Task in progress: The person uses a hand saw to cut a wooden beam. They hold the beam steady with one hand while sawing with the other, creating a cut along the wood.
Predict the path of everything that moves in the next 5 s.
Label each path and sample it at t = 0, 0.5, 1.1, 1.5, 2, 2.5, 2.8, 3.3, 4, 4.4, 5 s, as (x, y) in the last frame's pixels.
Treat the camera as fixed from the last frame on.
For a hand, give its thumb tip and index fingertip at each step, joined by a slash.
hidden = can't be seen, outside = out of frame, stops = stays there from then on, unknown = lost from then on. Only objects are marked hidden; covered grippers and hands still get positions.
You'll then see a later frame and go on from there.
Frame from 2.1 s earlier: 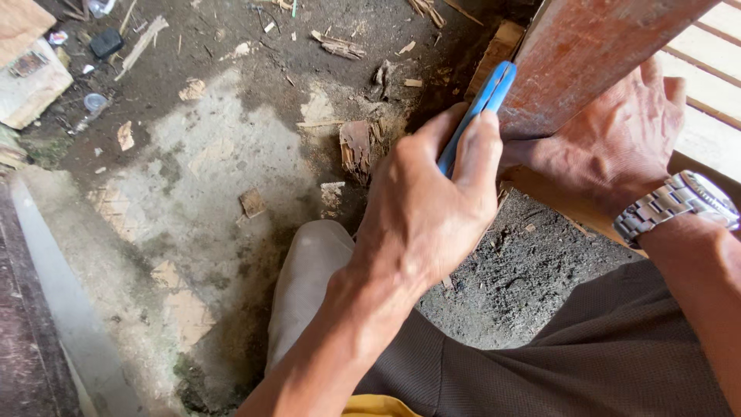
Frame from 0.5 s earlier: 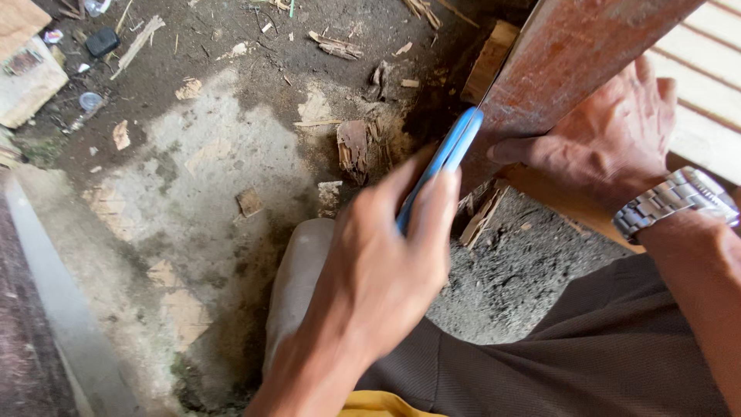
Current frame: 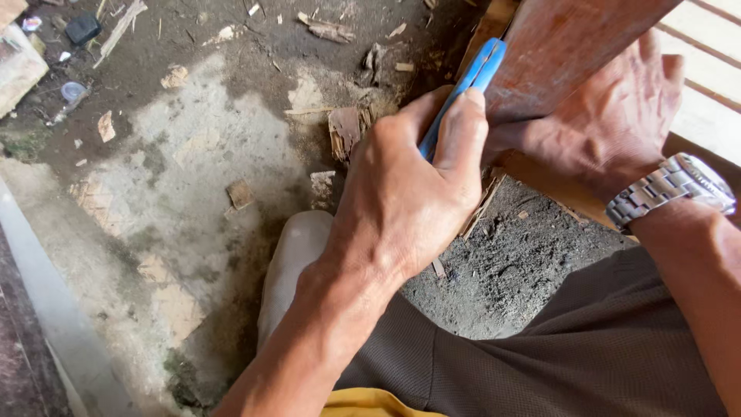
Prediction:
hand saw with blue handle: (486, 59) (402, 227) (390, 239) (477, 76) (466, 117) (395, 243) (486, 76) (397, 243) (403, 232) (429, 163) (467, 126)
left hand: (464, 120)/(474, 155) (403, 238)/(400, 194) (373, 282)/(369, 240) (446, 155)/(458, 186) (440, 191)/(436, 189) (379, 279)/(363, 236) (459, 145)/(469, 162) (388, 271)/(385, 228) (390, 272)/(386, 224) (399, 245)/(408, 232) (434, 206)/(441, 222)
right hand: (486, 139)/(546, 32) (487, 152)/(541, 36) (485, 147)/(535, 42) (490, 123)/(550, 21) (487, 139)/(560, 25) (488, 145)/(553, 32) (482, 137)/(554, 22) (487, 155)/(549, 34) (485, 145)/(543, 34) (485, 156)/(535, 35) (492, 138)/(549, 26)

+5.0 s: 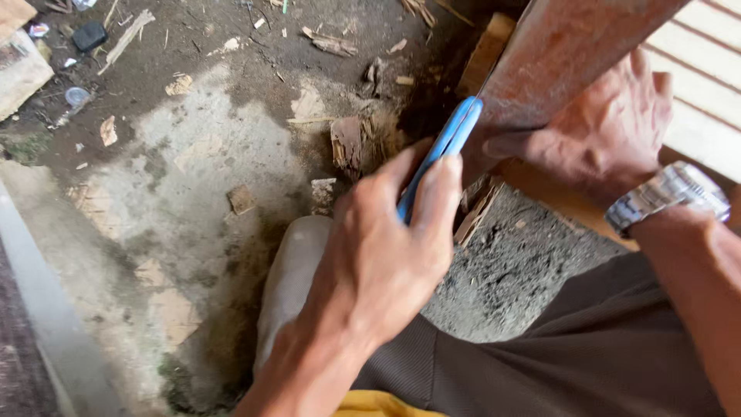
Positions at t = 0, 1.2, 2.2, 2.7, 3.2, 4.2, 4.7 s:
hand saw with blue handle: (464, 116) (462, 107) (424, 208) (486, 94) (465, 139) (451, 148) (493, 83)
left hand: (434, 192)/(441, 210) (448, 171)/(450, 189) (394, 270)/(398, 256) (463, 161)/(468, 189) (453, 195)/(454, 193) (430, 214)/(435, 224) (486, 120)/(485, 173)
right hand: (489, 131)/(541, 22) (488, 147)/(540, 58) (493, 149)/(544, 64) (501, 140)/(561, 45) (499, 146)/(552, 73) (493, 151)/(537, 56) unknown

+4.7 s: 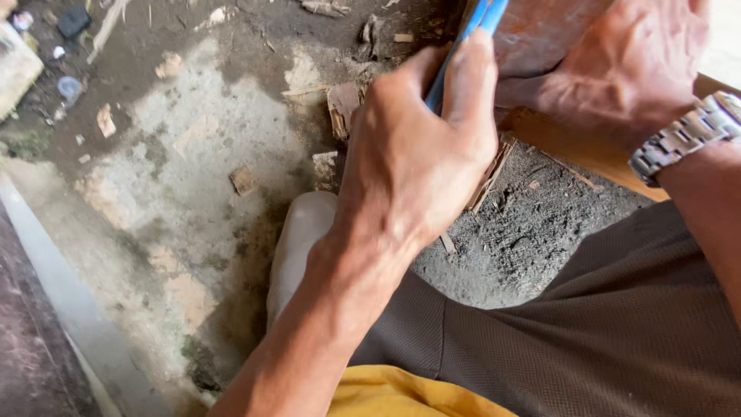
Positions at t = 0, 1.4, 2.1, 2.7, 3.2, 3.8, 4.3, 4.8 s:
hand saw with blue handle: (491, 9) outside (486, 7) (484, 10) (428, 143) (399, 203) (428, 143) (486, 7)
left hand: (483, 54)/(485, 120) (465, 57)/(468, 116) (457, 97)/(449, 144) (478, 67)/(470, 132) (421, 184)/(364, 163) (390, 230)/(361, 215) (409, 203)/(377, 180) (460, 98)/(449, 137)

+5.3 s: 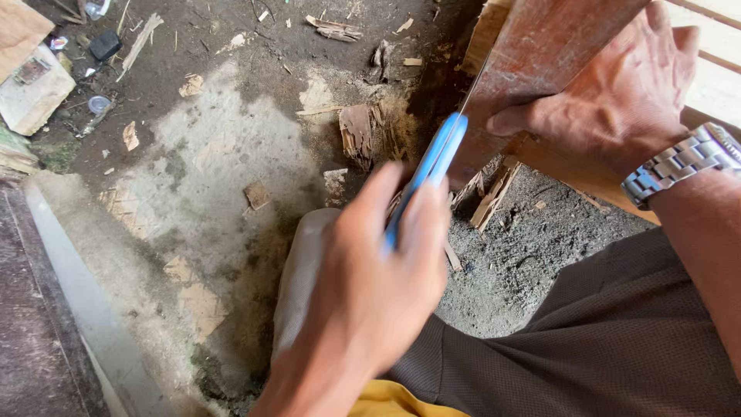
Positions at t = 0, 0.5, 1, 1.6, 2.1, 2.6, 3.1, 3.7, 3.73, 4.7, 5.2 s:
hand saw with blue handle: (450, 132) (406, 232) (451, 111) (486, 73) (472, 86) (403, 230) (444, 138) (479, 87) (466, 105) (404, 242) (417, 210)
left hand: (433, 200)/(432, 218) (397, 261)/(349, 233) (421, 208)/(423, 230) (466, 128)/(462, 168) (459, 147)/(450, 187) (392, 266)/(374, 248) (414, 218)/(418, 242) (449, 163)/(441, 190) (433, 194)/(426, 215) (401, 264)/(387, 249) (396, 260)/(388, 256)
right hand: (490, 144)/outside (505, 128)/(555, 24) (504, 132)/(537, 15) (510, 122)/(573, 10) (501, 130)/(568, 12) (493, 141)/(558, 21) (497, 142)/(538, 18) (501, 135)/(562, 16) (499, 142)/(558, 17) unknown

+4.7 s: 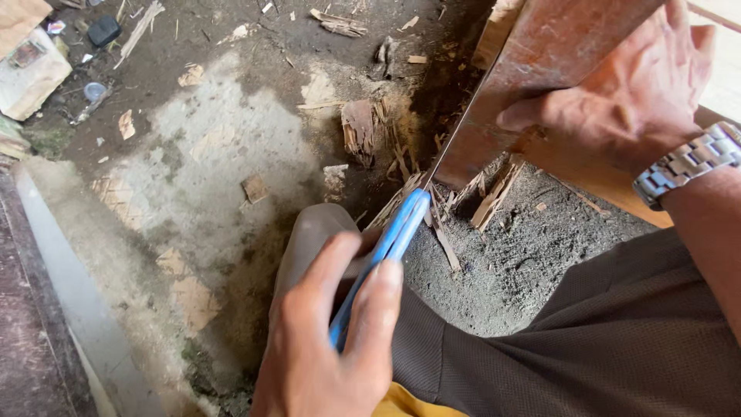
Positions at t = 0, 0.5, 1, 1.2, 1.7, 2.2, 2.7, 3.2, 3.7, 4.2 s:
hand saw with blue handle: (412, 210) (424, 180) (506, 12) (427, 168) (500, 50) (495, 59) (399, 225) (412, 173) (490, 72) (524, 28)
left hand: (410, 231)/(393, 218) (401, 231)/(391, 230) (488, 99)/(474, 148) (406, 232)/(398, 239) (474, 112)/(459, 159) (484, 119)/(474, 156) (379, 269)/(373, 259) (378, 236)/(377, 241) (446, 129)/(442, 160) (490, 77)/(482, 127)

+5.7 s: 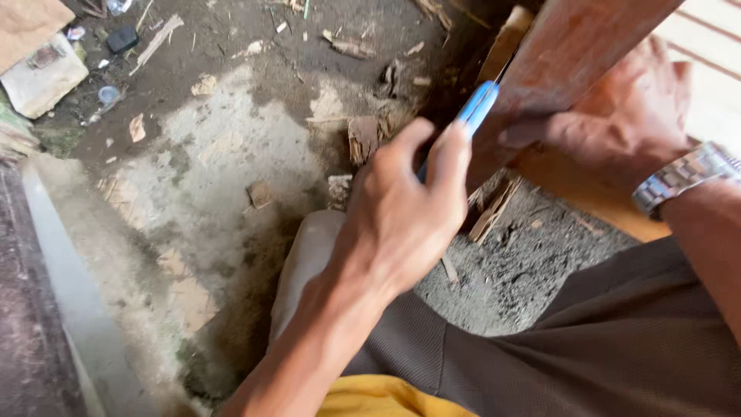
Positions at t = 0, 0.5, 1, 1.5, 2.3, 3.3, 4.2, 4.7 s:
hand saw with blue handle: (482, 100) (492, 68) (448, 154) (398, 219) (422, 196) (445, 148) (429, 180) (401, 233)
left hand: (446, 147)/(446, 182) (465, 119)/(458, 158) (420, 195)/(416, 219) (390, 237)/(382, 254) (407, 223)/(405, 238) (416, 216)/(415, 247) (402, 233)/(400, 260) (373, 275)/(370, 283)
right hand: (513, 126)/(578, 20) (516, 121)/(552, 55) (507, 141)/(543, 66) (506, 140)/(556, 53) (505, 137)/(556, 78) (516, 134)/(518, 104) (510, 141)/(537, 114) (501, 137)/(531, 98)

